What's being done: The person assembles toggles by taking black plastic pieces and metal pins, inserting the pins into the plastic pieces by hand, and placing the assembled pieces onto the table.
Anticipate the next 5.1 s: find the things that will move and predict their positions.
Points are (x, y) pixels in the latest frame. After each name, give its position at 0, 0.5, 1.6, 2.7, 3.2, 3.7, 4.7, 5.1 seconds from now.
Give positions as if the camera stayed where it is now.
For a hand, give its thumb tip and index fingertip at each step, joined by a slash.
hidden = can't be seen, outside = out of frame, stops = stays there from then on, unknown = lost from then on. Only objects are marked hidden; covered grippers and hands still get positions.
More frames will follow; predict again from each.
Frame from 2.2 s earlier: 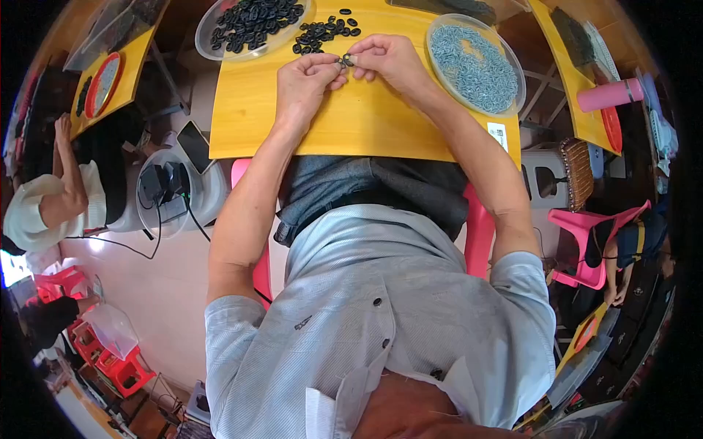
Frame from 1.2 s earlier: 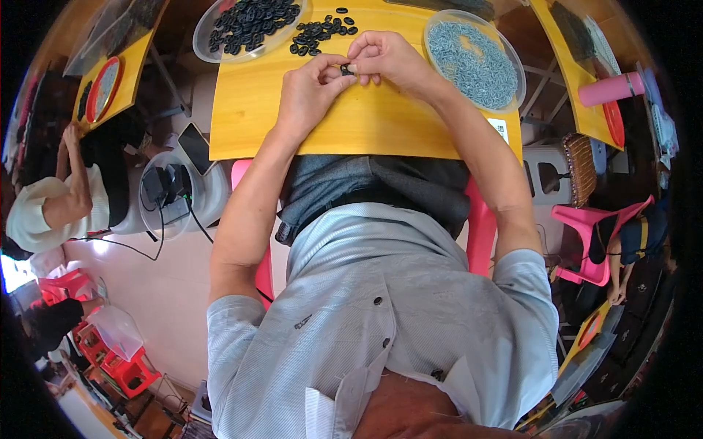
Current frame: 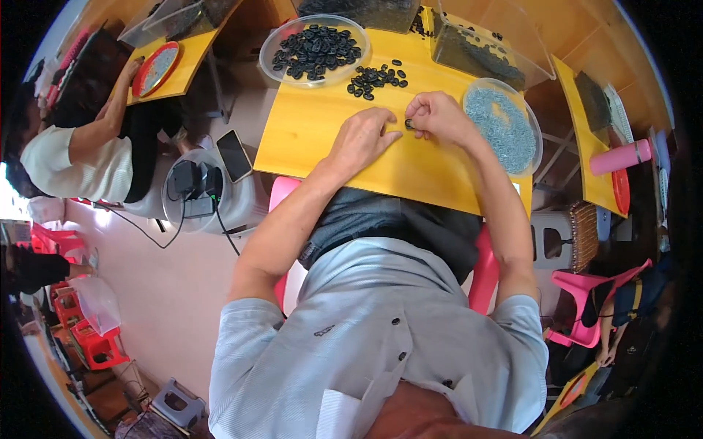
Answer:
black plastic toggle piece: hidden hidden hidden (393, 117) (386, 109) (384, 107) (369, 99) (370, 100)
left hand: (399, 133)/(393, 122) (395, 128)/(391, 113) (378, 112)/(365, 89) (390, 115)/(392, 111) (388, 114)/(390, 104) (387, 111)/(386, 103) (378, 104)/(379, 93) (378, 106)/(380, 95)
right hand: (410, 120)/(410, 115) (381, 58)/(383, 45) (375, 83)/(361, 77) (403, 114)/(399, 104) (425, 114)/(428, 111) (423, 113)/(424, 111) (435, 115)/(432, 116) (436, 114)/(432, 115)

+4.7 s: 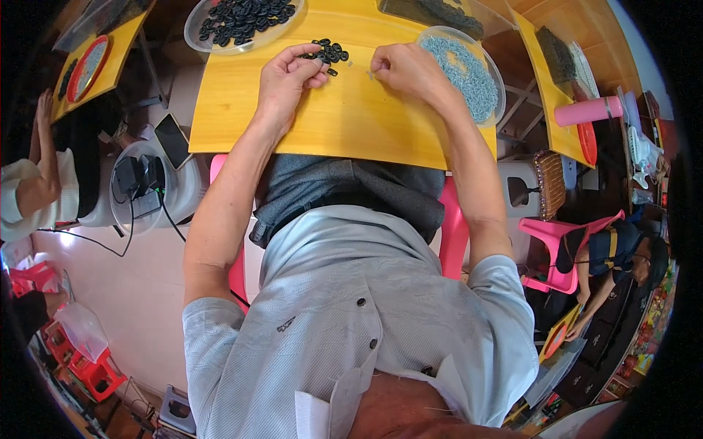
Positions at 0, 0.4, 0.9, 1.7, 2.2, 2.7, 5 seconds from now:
black plastic toggle piece: (309, 56) (310, 57) (327, 65) (340, 71) (341, 74) (341, 70) (332, 60)
left hand: (318, 60)/(320, 49) (319, 62)/(321, 51) (324, 66)/(331, 57) (336, 76)/(340, 68) (337, 79)/(340, 72) (337, 74)/(338, 68) (327, 66)/(327, 61)
right hand: (385, 68)/(381, 69) (386, 66)/(381, 68) (384, 66)/(383, 68) (357, 66)/(356, 59) (354, 71)/(352, 65) (349, 71)/(349, 71) (346, 60)/(341, 54)

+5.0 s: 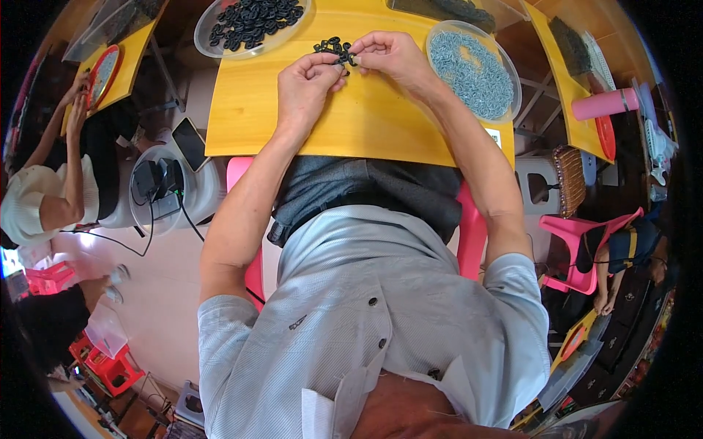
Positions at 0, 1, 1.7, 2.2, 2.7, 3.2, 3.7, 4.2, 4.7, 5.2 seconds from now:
black plastic toggle piece: (343, 59) (343, 61) (342, 63) (352, 72) (348, 80) (345, 80) (349, 41) hidden hidden hidden
left hand: (338, 66)/(338, 60) (337, 65)/(337, 60) (337, 66)/(335, 62) (355, 83)/(349, 62) (356, 89)/(346, 71) (351, 86)/(340, 76) (347, 79)/(336, 73) (319, 61)/(314, 58) (333, 66)/(329, 57) (338, 56)/(341, 54)
right hand: (356, 59)/(351, 53) (351, 60)/(345, 55) (350, 61)/(345, 56) (356, 65)/(358, 62) (354, 74)/(355, 69) (350, 74)/(353, 69) (356, 31)/(352, 27) (364, 60)/(362, 59) (358, 62)/(356, 58) (368, 53)/(368, 53)

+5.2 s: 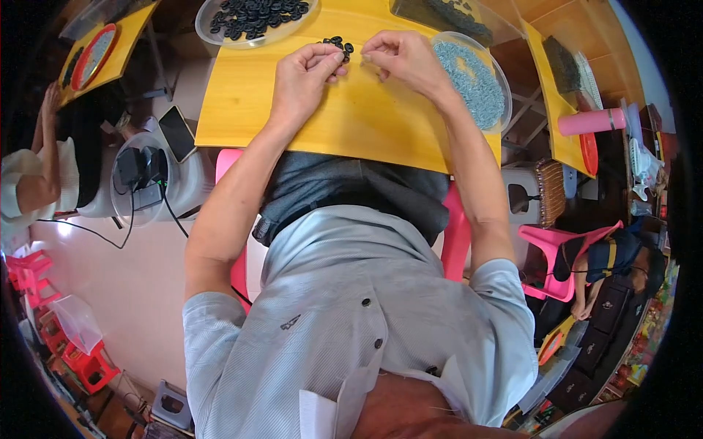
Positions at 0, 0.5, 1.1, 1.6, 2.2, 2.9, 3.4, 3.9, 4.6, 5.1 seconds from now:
black plastic toggle piece: (342, 59) (335, 63) (337, 63) (338, 63) (342, 65) (343, 68) (343, 61) (341, 60) (307, 40) (339, 61)
small metal pin: hidden (361, 64) (360, 62) (362, 61) (352, 58) (350, 63) (350, 61) (346, 58) (351, 54) (354, 52)
left hand: (340, 55)/(342, 54) (332, 56)/(338, 52) (334, 59)/(343, 57) (335, 60)/(344, 58) (340, 68)/(339, 61) (339, 72)/(340, 65) (341, 65)/(340, 58) (338, 62)/(336, 55) (304, 42)/(301, 34) (333, 56)/(331, 51)
right hand: (369, 55)/(369, 55) (387, 65)/(385, 65) (368, 59)/(366, 56) (369, 62)/(371, 61) (363, 61)/(362, 60) (361, 65)/(361, 61) (356, 60)/(353, 57) (350, 59)/(350, 59) (341, 75)/(337, 69) (358, 53)/(352, 57)

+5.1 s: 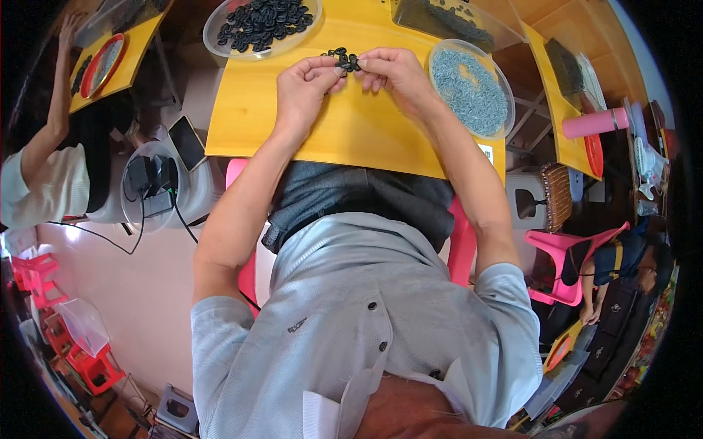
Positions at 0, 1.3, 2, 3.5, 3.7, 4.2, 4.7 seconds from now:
black plastic toggle piece: (344, 71) (348, 68) (348, 70) (356, 84) (318, 10) hidden hidden
left hand: (338, 67)/(336, 62) (342, 73)/(341, 69) (343, 72)/(342, 69) (333, 75)/(336, 60) (291, 55)/(296, 42) (311, 65)/(317, 60) (335, 72)/(335, 62)
right hand: (363, 63)/(357, 67) (357, 67)/(352, 64) (356, 68)/(351, 66) (357, 74)/(359, 72) (342, 11)/(337, 10) (367, 67)/(366, 66) (365, 72)/(366, 71)

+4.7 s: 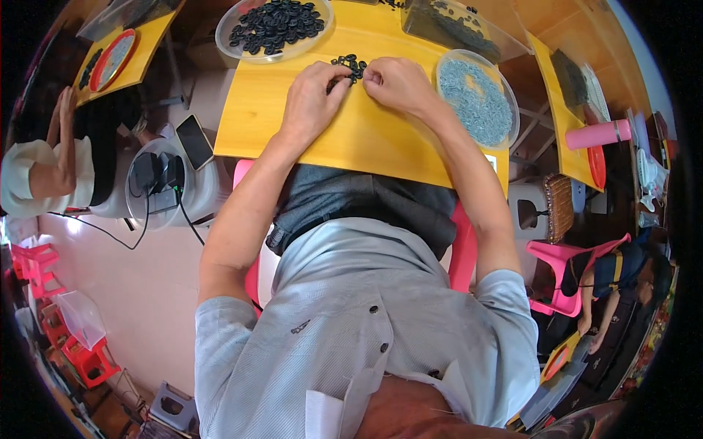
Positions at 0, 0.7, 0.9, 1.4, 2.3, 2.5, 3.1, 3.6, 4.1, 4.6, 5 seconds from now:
small metal pin: hidden (361, 78) (369, 70) (380, 61) (373, 67) (374, 65) (374, 64) (357, 71) (355, 77) stops
left hand: (344, 78)/(345, 69) (357, 80)/(359, 85) (319, 49)/(323, 50) (323, 87)/(320, 75) (345, 100)/(342, 89) (350, 102)/(350, 92) (351, 94)/(353, 88) (349, 75)/(351, 79) (347, 79)/(348, 77) stops
right hand: (373, 79)/(374, 78) (370, 82)/(369, 76) (377, 72)/(378, 66) (388, 60)/(390, 56) (380, 65)/(383, 62) (383, 65)/(384, 63) (383, 65)/(382, 63) (364, 73)/(363, 72) (364, 78)/(360, 78) stops

